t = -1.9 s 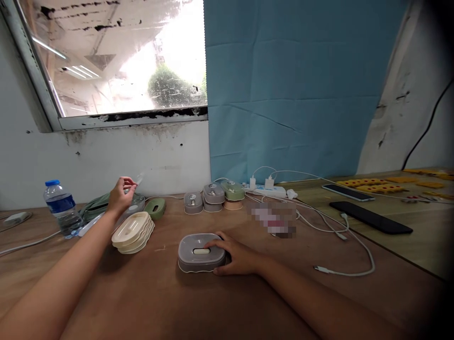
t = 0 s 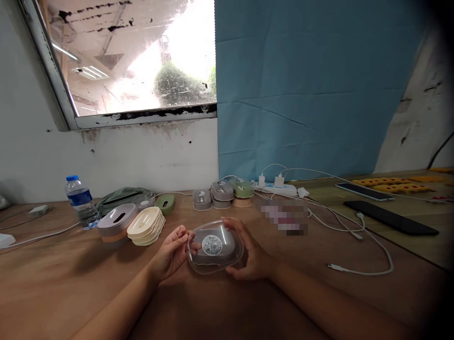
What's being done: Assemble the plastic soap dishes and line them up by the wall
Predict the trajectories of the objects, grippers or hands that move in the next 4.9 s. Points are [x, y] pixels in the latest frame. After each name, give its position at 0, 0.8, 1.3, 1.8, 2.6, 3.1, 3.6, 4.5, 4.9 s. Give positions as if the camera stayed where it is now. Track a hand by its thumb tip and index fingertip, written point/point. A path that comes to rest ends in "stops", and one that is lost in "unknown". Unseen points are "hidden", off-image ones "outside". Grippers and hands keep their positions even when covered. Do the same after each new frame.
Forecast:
purple slotted soap dish insert: [214, 251] [212, 247] [212, 248] [209, 249] [207, 245] [207, 243] [207, 242] [206, 242] [209, 245]
clear lid with round sticker: [214, 246] [211, 238] [211, 239] [209, 241] [206, 238] [207, 237] [206, 236] [205, 236] [208, 238]
left hand: [190, 237]/[183, 237] [197, 245]/[196, 231] [198, 252]/[202, 240] [197, 266]/[200, 241] [193, 255]/[196, 231] [194, 254]/[196, 229] [194, 252]/[196, 224] [195, 256]/[195, 224] [201, 252]/[192, 227]
right hand: [229, 268]/[225, 223] [217, 253]/[218, 229] [220, 259]/[220, 232] [220, 270]/[217, 237] [217, 262]/[215, 232] [226, 222]/[223, 217] [227, 205]/[226, 201] [223, 205]/[222, 200] [230, 259]/[216, 229]

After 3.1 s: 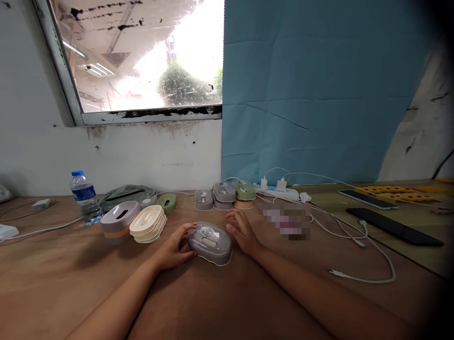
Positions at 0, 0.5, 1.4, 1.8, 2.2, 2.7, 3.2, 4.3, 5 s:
purple slotted soap dish insert: [210, 244] [210, 243] [210, 243] [213, 245] [208, 233] [195, 190] [199, 193] [205, 193] [205, 193]
clear lid with round sticker: [210, 237] [210, 236] [209, 236] [213, 239] [208, 227] [195, 184] [199, 188] [205, 188] [205, 188]
cream soap dish base: [147, 220] [147, 220] [147, 220] [147, 220] [147, 220] [147, 220] [147, 220] [149, 217] [214, 247]
left hand: [195, 254]/[198, 229] [195, 252]/[199, 225] [196, 256]/[198, 224] [203, 252]/[194, 227] [200, 239]/[186, 222] [182, 227]/[171, 217] [185, 231]/[177, 220] [154, 225]/[153, 215] [200, 265]/[209, 238]
right hand: [228, 224]/[226, 219] [229, 206]/[228, 203] [225, 207]/[224, 202] [231, 261]/[218, 230] [215, 257]/[209, 227] [192, 202]/[194, 185] [194, 200]/[201, 187] [226, 253]/[226, 252] [230, 252]/[223, 233]

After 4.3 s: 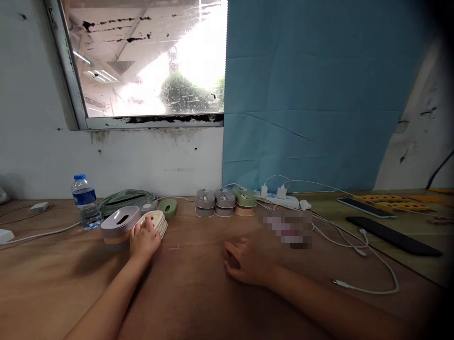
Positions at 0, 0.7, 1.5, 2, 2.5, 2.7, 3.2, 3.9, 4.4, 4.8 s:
cream soap dish base: [151, 223] [217, 254] [212, 258] [213, 259] [213, 256] [213, 264] [214, 270] stops
green slotted soap dish insert: [167, 208] [167, 208] [170, 204] [177, 197] [205, 224] [213, 243] [215, 251] stops
left hand: [155, 231]/[155, 220] [203, 273]/[212, 245] [175, 212]/[174, 207] [183, 213]/[182, 207] [190, 245]/[192, 243] [195, 256]/[197, 259] [202, 280]/[208, 263] [204, 273]/[210, 263] [174, 210]/[177, 204] [152, 208]/[154, 202]
right hand: [229, 261]/[229, 260] [233, 260]/[226, 241] [228, 281]/[217, 264] [230, 281]/[218, 259] [232, 260]/[228, 230] [230, 261]/[224, 228] [229, 276]/[224, 248] [230, 282]/[228, 255] stops

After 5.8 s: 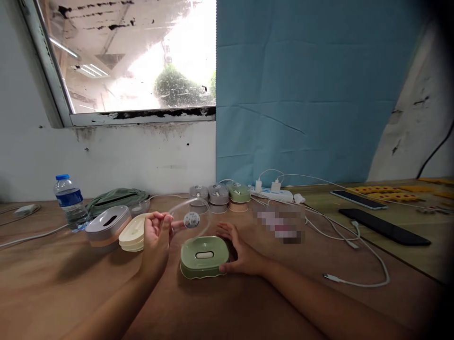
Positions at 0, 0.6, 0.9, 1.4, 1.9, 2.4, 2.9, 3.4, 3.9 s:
cream soap dish base: [204, 275] [202, 275] [202, 275] [204, 274] [204, 276] [202, 278] [199, 282] [184, 262] hidden
green slotted soap dish insert: [204, 256] [203, 259] [203, 256] [204, 256] [204, 258] [203, 259] [199, 262] [183, 244] [169, 211]
clear lid with round sticker: [189, 220] [201, 249] [203, 247] [203, 248] [203, 249] [203, 251] [199, 253] [182, 237] [169, 205]
left hand: [169, 217]/[163, 217] [183, 232]/[178, 232] [183, 233]/[177, 230] [187, 240]/[185, 236] [188, 240]/[190, 237] [187, 239]/[191, 236] [182, 241]/[187, 234] [143, 243]/[142, 233] [143, 245]/[142, 233]
right hand: [221, 272]/[221, 223] [219, 279]/[212, 238] [221, 272]/[214, 236] [219, 274]/[212, 238] [220, 277]/[214, 241] [216, 281]/[215, 245] [227, 289]/[211, 248] [202, 262]/[192, 239] [175, 222]/[169, 211]

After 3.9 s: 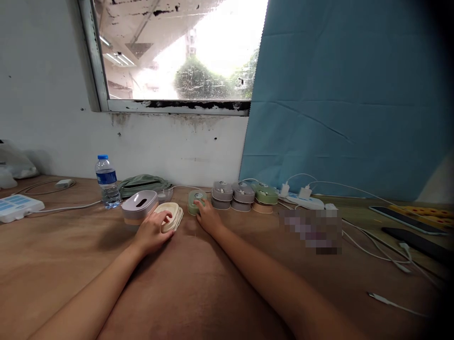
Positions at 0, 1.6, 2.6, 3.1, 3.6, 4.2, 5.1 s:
cream soap dish base: [167, 214] [254, 254] [246, 258] [241, 256] [241, 273] stops
purple slotted soap dish insert: [140, 203] [140, 203] [169, 199] [186, 197] [239, 252] [243, 256] [250, 255]
clear lid with round sticker: [165, 194] [165, 194] [165, 194] [165, 194] [165, 194] [165, 194] [176, 174]
left hand: [173, 230]/[172, 219] [238, 270]/[237, 265] unknown
right hand: [200, 214]/[194, 202] [268, 260]/[259, 241] [270, 278]/[249, 249] [260, 282]/[246, 242] [259, 284]/[247, 239] [263, 287]/[250, 249] [264, 289]/[250, 250]

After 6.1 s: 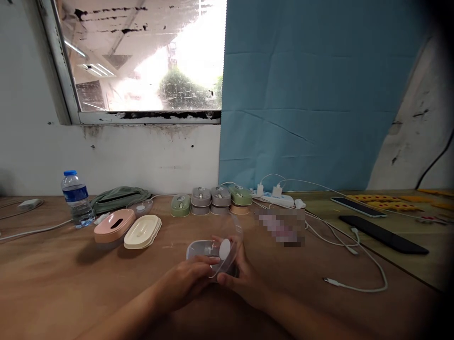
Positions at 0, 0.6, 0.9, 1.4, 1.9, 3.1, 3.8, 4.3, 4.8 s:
cream soap dish base: [209, 280] [209, 280] [210, 281] [210, 281] [211, 283] [208, 291] [207, 291] [206, 279] hidden
purple slotted soap dish insert: [202, 254] [202, 254] [209, 261] [211, 261] [210, 262] [210, 268] [210, 267] [211, 258] [198, 233]
clear lid with round sticker: [226, 249] [211, 251] [211, 252] [212, 252] [212, 253] [212, 259] [211, 260] [212, 252] [197, 230]
left hand: [209, 281]/[212, 277] [189, 256]/[187, 235] [197, 280]/[201, 244] [196, 283]/[201, 241] [195, 286]/[205, 247] [204, 270]/[201, 243] [203, 278]/[200, 243] [197, 256]/[189, 233] [198, 234]/[196, 230]
right hand: [221, 280]/[222, 240] [222, 274]/[217, 240] [222, 277]/[216, 243] [225, 279]/[217, 244] [227, 282]/[219, 246] [225, 291]/[218, 253] [228, 298]/[216, 256] [224, 287]/[220, 248] [195, 256]/[209, 230]

